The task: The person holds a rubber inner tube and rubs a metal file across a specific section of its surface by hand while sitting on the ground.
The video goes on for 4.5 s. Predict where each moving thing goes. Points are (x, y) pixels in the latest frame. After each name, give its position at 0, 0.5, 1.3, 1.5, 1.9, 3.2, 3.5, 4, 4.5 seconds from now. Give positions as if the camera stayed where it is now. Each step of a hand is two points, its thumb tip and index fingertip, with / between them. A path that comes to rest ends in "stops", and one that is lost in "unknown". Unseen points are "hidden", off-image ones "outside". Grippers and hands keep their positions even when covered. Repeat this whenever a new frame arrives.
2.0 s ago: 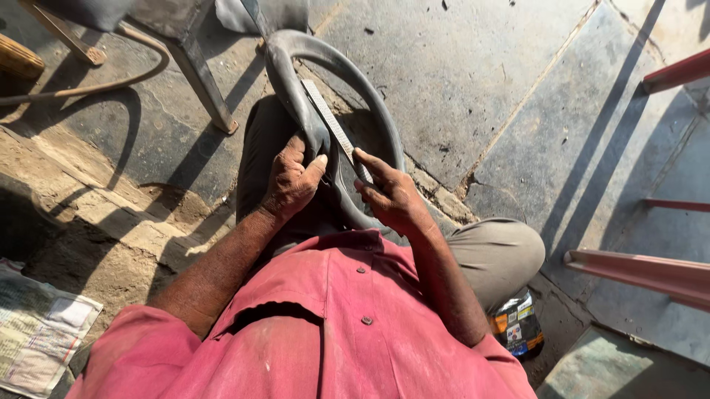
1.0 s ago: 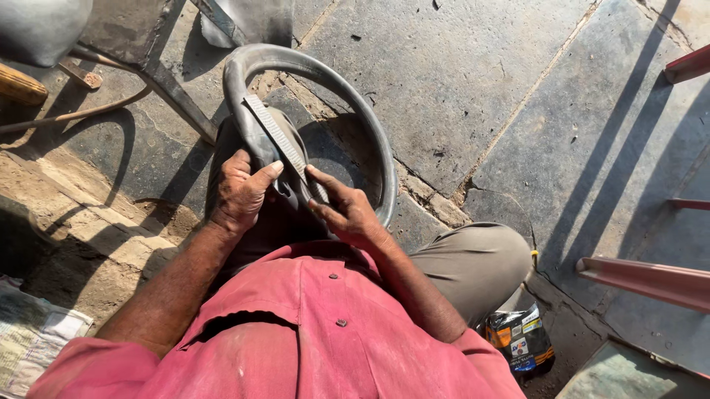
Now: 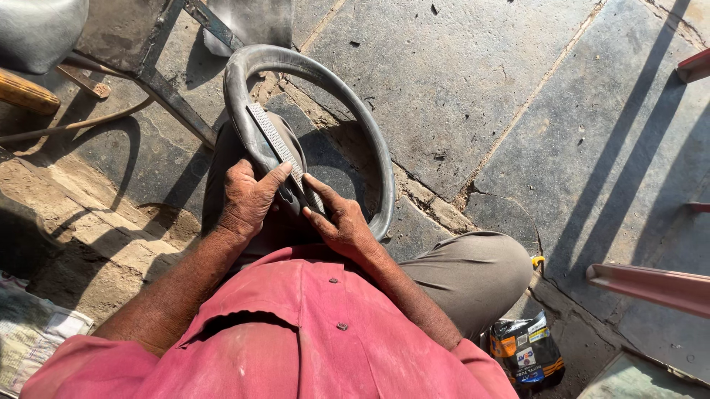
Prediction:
gray rubber inner tube: (260, 149) (258, 144) (257, 148) (257, 147) (261, 146) (274, 150) stops
flat metal file: (283, 152) (325, 146) (335, 153) (333, 151) (330, 150) (307, 146) (305, 148) (310, 145) (309, 142)
left hand: (284, 167)/(279, 169) (270, 159)/(263, 157) (274, 165)/(272, 161) (275, 164)/(272, 160) (279, 163)/(276, 160) (287, 165)/(280, 170) (289, 168)/(289, 172) (295, 176)/(290, 173) (288, 169)/(286, 169)
right hand: (307, 213)/(308, 174) (334, 189)/(336, 173) (339, 182)/(341, 175) (338, 181)/(338, 175) (334, 185)/(336, 176) (320, 200)/(316, 178) (316, 201)/(314, 177) (316, 202)/(316, 176) (319, 193)/(317, 171)

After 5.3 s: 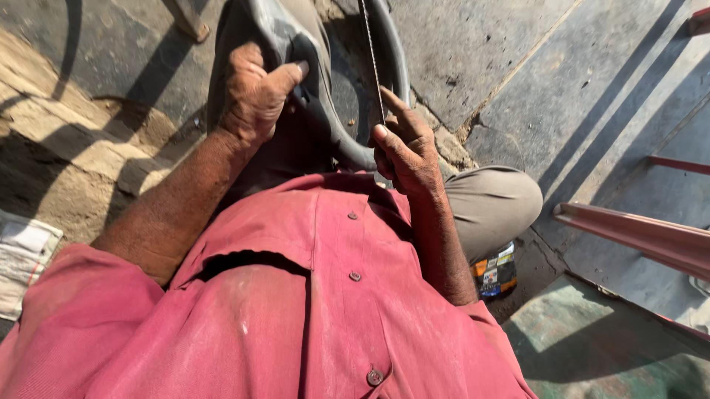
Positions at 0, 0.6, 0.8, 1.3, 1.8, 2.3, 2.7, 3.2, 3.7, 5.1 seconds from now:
gray rubber inner tube: (293, 44) (301, 69) (302, 66) (299, 59) (291, 57) (285, 51) (282, 55) (280, 52) (289, 58) (280, 57)
flat metal file: (373, 64) (335, 94) (342, 83) (345, 94) (335, 95) (330, 84) (333, 97) (320, 72) (324, 63) (320, 60)
left hand: (302, 71)/(280, 79) (304, 79)/(286, 85) (302, 79)/(286, 80) (297, 80)/(290, 73) (294, 78)/(287, 73) (300, 91)/(303, 71) (301, 92)/(300, 65) (300, 89)/(300, 72) (305, 87)/(303, 85) (298, 86)/(297, 85)
right hand: (378, 131)/(384, 90) (361, 168)/(364, 123) (359, 152)/(365, 106) (368, 173)/(371, 127) (363, 173)/(363, 128) (354, 161)/(356, 113) (359, 172)/(360, 127) (348, 154)/(352, 109) (343, 143)/(349, 99) (345, 142)/(349, 99)

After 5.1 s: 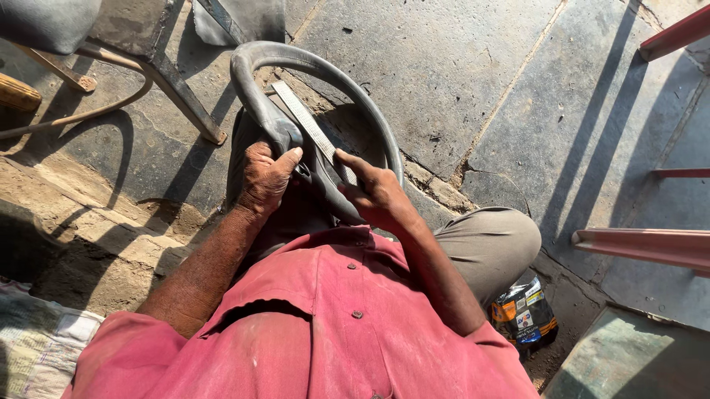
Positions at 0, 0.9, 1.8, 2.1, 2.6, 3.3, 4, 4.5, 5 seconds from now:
gray rubber inner tube: (283, 133) (283, 131) (307, 137) (309, 146) (302, 143) (282, 142) (314, 147) (315, 148) (313, 164)
flat metal file: (314, 130) (315, 131) (346, 147) (326, 143) (328, 139) (328, 168) (343, 151) (341, 158) (333, 169)
left hand: (300, 153)/(299, 152) (302, 153)/(297, 156) (306, 149)/(296, 152) (304, 146)/(296, 152) (305, 153)/(283, 152) (299, 159)/(289, 164) (303, 145)/(281, 153) (300, 147)/(279, 150) (301, 151)/(283, 157)
right hand: (344, 191)/(342, 156) (347, 194)/(345, 157) (370, 204)/(367, 167) (356, 198)/(355, 162) (348, 192)/(346, 155) (356, 220)/(354, 183) (364, 201)/(360, 163) (366, 211)/(361, 173) (368, 222)/(360, 184)

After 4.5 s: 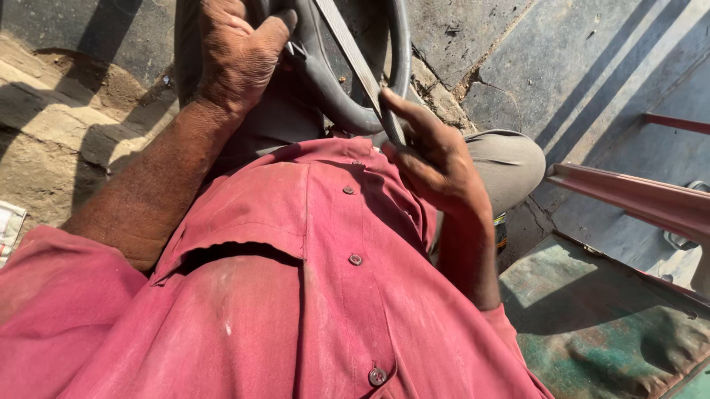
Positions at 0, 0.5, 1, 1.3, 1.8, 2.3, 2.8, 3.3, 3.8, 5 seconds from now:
gray rubber inner tube: (306, 29) (304, 54) (306, 54) (303, 26) (305, 43) outside outside outside outside outside
flat metal file: (354, 55) (335, 68) (329, 59) (349, 35) (346, 55) (327, 42) (308, 18) outside (371, 17) outside
left hand: (285, 22)/(252, 20) (287, 29)/(260, 34) (285, 23)/(259, 36) (288, 18)/(259, 29) (286, 24)/(273, 11) (283, 13)/outside (289, 33)/(283, 2) (295, 39)/(286, 16) (296, 34)/(285, 11) (277, 16)/(273, 5)
right hand: (376, 140)/(380, 84) (373, 153)/(371, 99) (370, 140)/(369, 86) (370, 119)/(372, 63) (372, 136)/(371, 81) (365, 124)/(359, 63) (354, 126)/(351, 68) (339, 99)/(338, 43) (356, 63)/(361, 70) (335, 62)/(325, 33)

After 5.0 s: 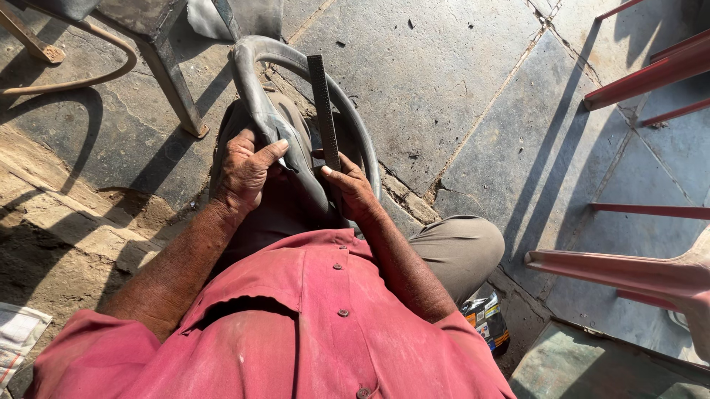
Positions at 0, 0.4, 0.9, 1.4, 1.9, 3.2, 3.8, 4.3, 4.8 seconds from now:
gray rubber inner tube: (275, 130) (280, 128) (291, 144) (297, 153) (294, 153) (296, 155) stops
flat metal file: (326, 122) (316, 120) (333, 141) (334, 144) (318, 152) (313, 146) (328, 166) (325, 164) (317, 158)
left hand: (284, 144)/(281, 139) (288, 143)/(280, 145) (286, 140)/(265, 147) (291, 147)/(285, 140) (286, 146)/(283, 136) (283, 148)/(274, 150) (284, 146)/(268, 157) (286, 148)/(269, 160) (287, 146)/(276, 157)
right hand: (324, 170)/(316, 153) (319, 174)/(309, 154) (312, 177)/(319, 147) (323, 166)/(326, 138) (336, 205)/(340, 164) (328, 186)/(327, 152) (355, 218)/(349, 183) (348, 211)/(342, 175) (345, 203)/(341, 168)

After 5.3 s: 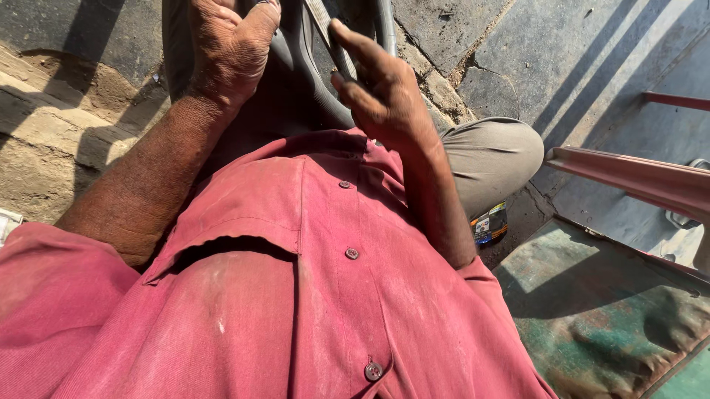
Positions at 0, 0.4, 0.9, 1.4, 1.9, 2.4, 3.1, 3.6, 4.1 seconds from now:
flat metal file: (322, 20) (330, 29) (333, 22) (339, 26) (355, 30) (358, 46) (332, 28) (328, 30) (345, 33)
left hand: (275, 11)/(271, 28) (279, 15)/(266, 29) (280, 12)/(267, 23) (281, 8)/(265, 24) (276, 13)/(260, 19) (284, 10)/(273, 17) (279, 18)/(269, 16) (273, 12)/(264, 27) (270, 8)/(249, 17)
right hand: (360, 105)/(360, 49) (365, 108)/(364, 54) (351, 90)/(354, 31) (359, 95)/(363, 40) (372, 102)/(374, 43) (376, 119)/(376, 62) (343, 83)/(347, 24) (353, 98)/(355, 41) (366, 107)/(364, 48)

